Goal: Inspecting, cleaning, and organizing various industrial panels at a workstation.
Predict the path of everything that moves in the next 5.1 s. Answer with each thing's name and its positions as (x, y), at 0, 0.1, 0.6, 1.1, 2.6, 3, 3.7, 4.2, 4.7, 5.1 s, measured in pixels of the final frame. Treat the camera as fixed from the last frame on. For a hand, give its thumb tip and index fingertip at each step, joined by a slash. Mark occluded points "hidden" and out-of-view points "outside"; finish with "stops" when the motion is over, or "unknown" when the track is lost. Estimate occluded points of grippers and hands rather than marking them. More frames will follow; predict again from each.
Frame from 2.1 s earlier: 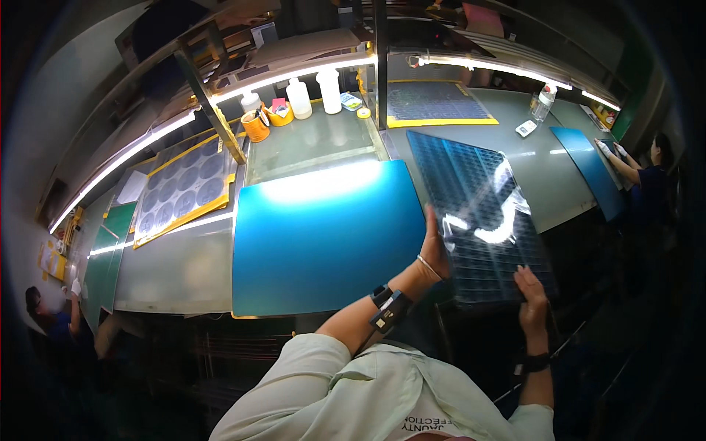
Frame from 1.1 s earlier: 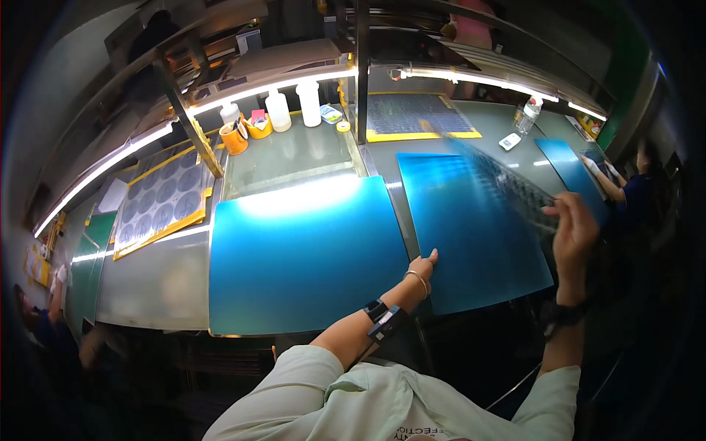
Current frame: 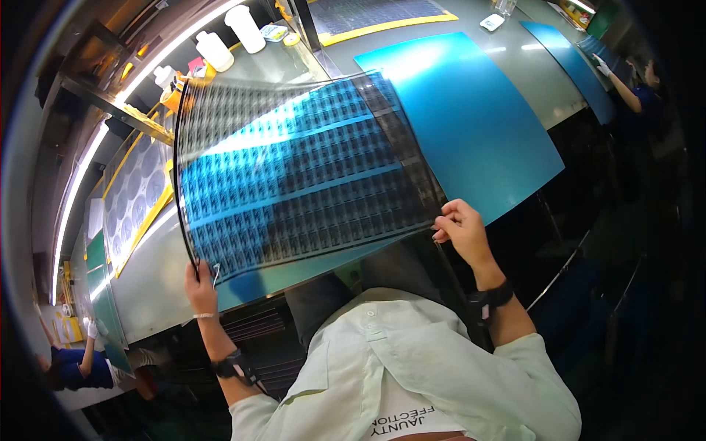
transparent film with rows of circuit patterns: (303, 176) (300, 190) (299, 196) (298, 195) (305, 207) (317, 207) (306, 207) (306, 207) (338, 16) outside
plain blue panel: (303, 198) (303, 198) (303, 198) (303, 198) (303, 198) (303, 198) (303, 198) (296, 213) (333, 13) outside
left hand: (202, 262)/(205, 264) (206, 282)/(208, 285) (212, 296)/(214, 300) (213, 303)/(211, 301) (222, 296)/(210, 280) (207, 183)/(193, 176) (202, 186)/(178, 187) (233, 331)/(237, 327) (108, 222)/(123, 190) (391, 231)/(399, 224)
right hand: (441, 217)/(442, 215) (433, 219)/(436, 222) (429, 221)/(434, 223) (429, 218)/(434, 219) (349, 102)/(350, 88) (356, 105)/(355, 86) (421, 249)/(428, 213) (429, 205)/(417, 208) (537, 176)/(528, 139) outside

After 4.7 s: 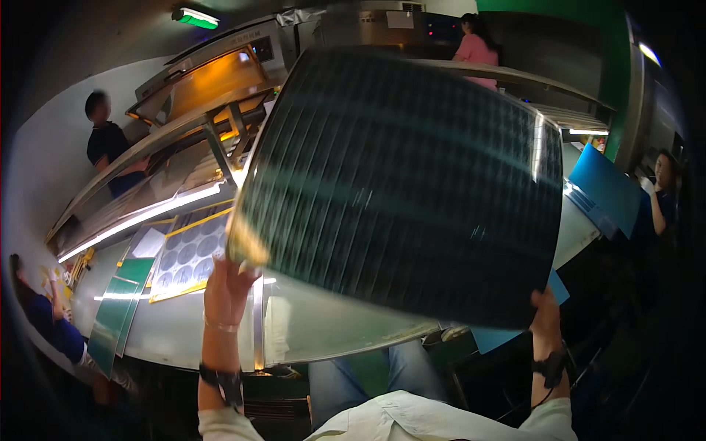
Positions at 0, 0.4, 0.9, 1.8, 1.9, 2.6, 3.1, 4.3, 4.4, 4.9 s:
transparent film with rows of circuit patterns: (408, 182) (458, 66) (418, 109) hidden hidden hidden hidden hidden hidden hidden
plain blue panel: (408, 182) (457, 66) (418, 109) hidden hidden hidden hidden hidden hidden hidden
plain blue panel: (524, 314) (524, 314) (524, 314) (513, 301) (524, 300) (564, 350) hidden hidden hidden hidden
left hand: (215, 256)/(238, 243) (420, 342)/(427, 340) (389, 367)/(395, 369) (357, 393)/(357, 391) (358, 393)/(359, 390) (345, 385)/(347, 388) (338, 388)/(339, 390) (343, 390)/(344, 392) (349, 392)/(350, 394) (354, 388)/(359, 389)
right hand: (531, 296)/(526, 272) (500, 94)/(498, 91) (533, 223)/(542, 219) (541, 359)/(538, 359) (552, 366)/(549, 366) (548, 377)/(549, 382) (503, 366)/(504, 371) (544, 303)/(543, 304) (556, 253)/(552, 255) (435, 142)/(429, 148)

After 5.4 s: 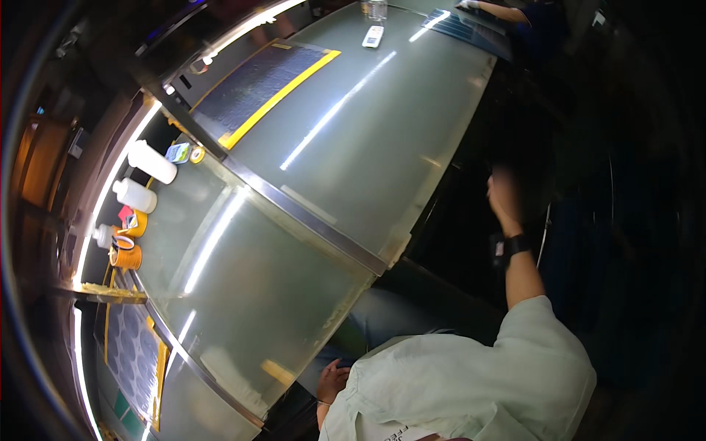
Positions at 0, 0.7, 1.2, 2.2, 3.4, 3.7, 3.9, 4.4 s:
blue panel with drilled holes: hidden hidden hidden hidden (579, 262) (583, 266) (599, 264) (586, 157)
left hand: (341, 369)/(338, 361) (330, 372)/(331, 369) (331, 373)/(331, 370) (328, 381)/(327, 378) (315, 357)/(310, 356) (336, 362)/(333, 361) (334, 358)/(333, 355) (334, 352)/(334, 349)
right hand: (490, 176)/(492, 180) (452, 229)/(453, 232) (448, 227)/(448, 233) (437, 243)/(436, 247) (582, 286)/(583, 289) (595, 283)/(595, 287) (624, 278)/(625, 284) (610, 251)/(614, 232)

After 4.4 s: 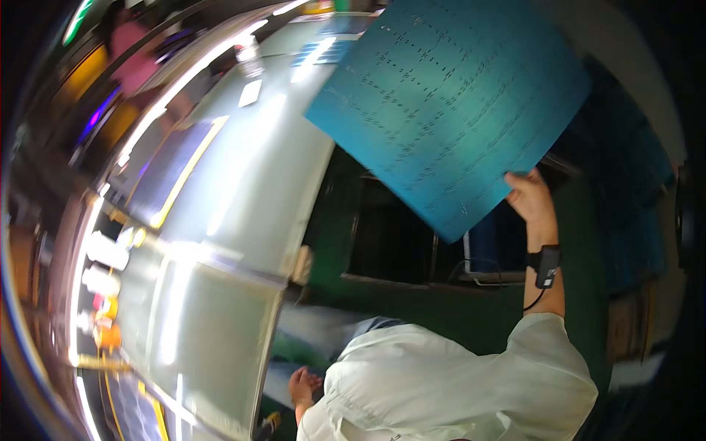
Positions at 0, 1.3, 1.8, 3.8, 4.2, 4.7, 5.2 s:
blue panel with drilled holes: (452, 105) (225, 344) (230, 342) (192, 340) stops
blue panel with drilled holes: hidden (124, 123) (174, 128) (257, 205) (244, 201) (284, 190) (260, 201)
film with black block patterns: hidden (116, 124) (167, 129) (244, 206) (239, 201) (282, 191) (263, 205)
left hand: (304, 370)/(304, 368) (265, 434)/(270, 426) (262, 440)/(266, 432) (295, 252)/(264, 240) (244, 268)/(234, 260) (292, 232)/(267, 216) unknown
right hand: (511, 173)/(508, 155) (138, 111)/(144, 128) (227, 106)/(224, 108) (304, 228)/(297, 222) (313, 202)/(296, 204) (360, 136)/(358, 142) (338, 263)/(326, 252)

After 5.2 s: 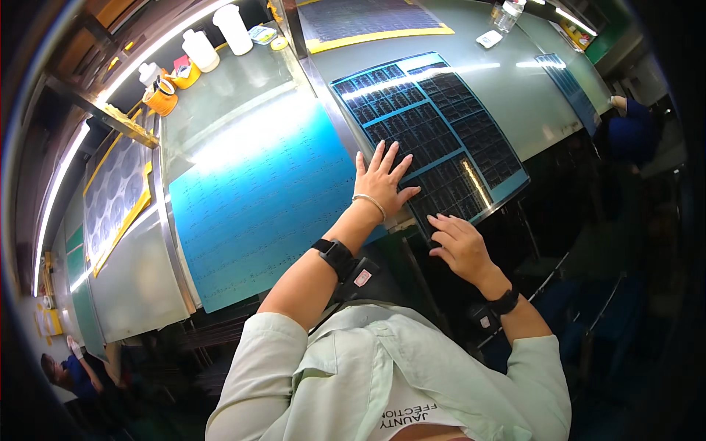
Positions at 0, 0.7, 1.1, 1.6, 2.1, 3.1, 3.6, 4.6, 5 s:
film with black block patterns: (432, 141) (456, 114) (367, 94) (270, 218) (260, 211) (260, 212) (265, 211) (270, 207) (271, 208)
right hand: (435, 253)/(439, 237) (546, 116)/(540, 118) (576, 173)/(573, 156) (387, 230)/(389, 224) (384, 231)/(393, 230) (386, 230)/(396, 230) (399, 231)/(409, 230) (344, 153)/(336, 131) (321, 121)/(320, 99)

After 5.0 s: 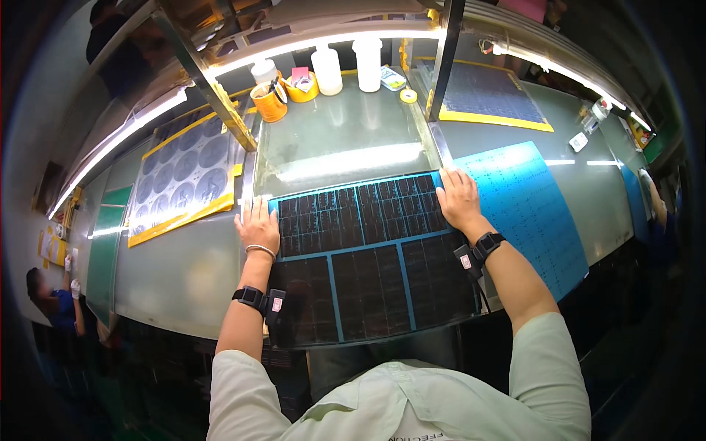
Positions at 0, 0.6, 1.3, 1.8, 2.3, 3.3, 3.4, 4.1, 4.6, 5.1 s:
blue panel with drilled holes: (367, 259) (367, 259) (367, 259) (357, 282) (365, 263) (415, 324) stops
blue panel with drilled holes: (529, 215) (529, 215) (529, 215) (529, 215) (529, 215) (602, 218) (592, 216) (536, 259) (512, 252) (534, 220)
film with black block patterns: (367, 259) (365, 261) (363, 277) (359, 277) hidden hidden hidden hidden hidden hidden
film with black block patterns: hidden hidden hidden hidden hidden hidden hidden (534, 256) (622, 234) (530, 260)
left hand: (273, 213)/(262, 201) (281, 215)/(257, 202) (289, 361)/(265, 341) (256, 337)/(263, 348) (291, 276)/(281, 234) (459, 248)/(486, 249) (463, 245)/(500, 253) (466, 253)/(504, 264) (487, 260)/(476, 264) (438, 214)/(449, 224)
right hand: (439, 191)/(444, 170) (459, 292)/(472, 259) (469, 335)/(479, 311) (489, 301)/(470, 296) (460, 187)/(453, 190) (604, 310)/(605, 295) (591, 315)/(595, 300) (484, 347)/(492, 337) (631, 317)/(634, 314) (565, 340)/(571, 325)

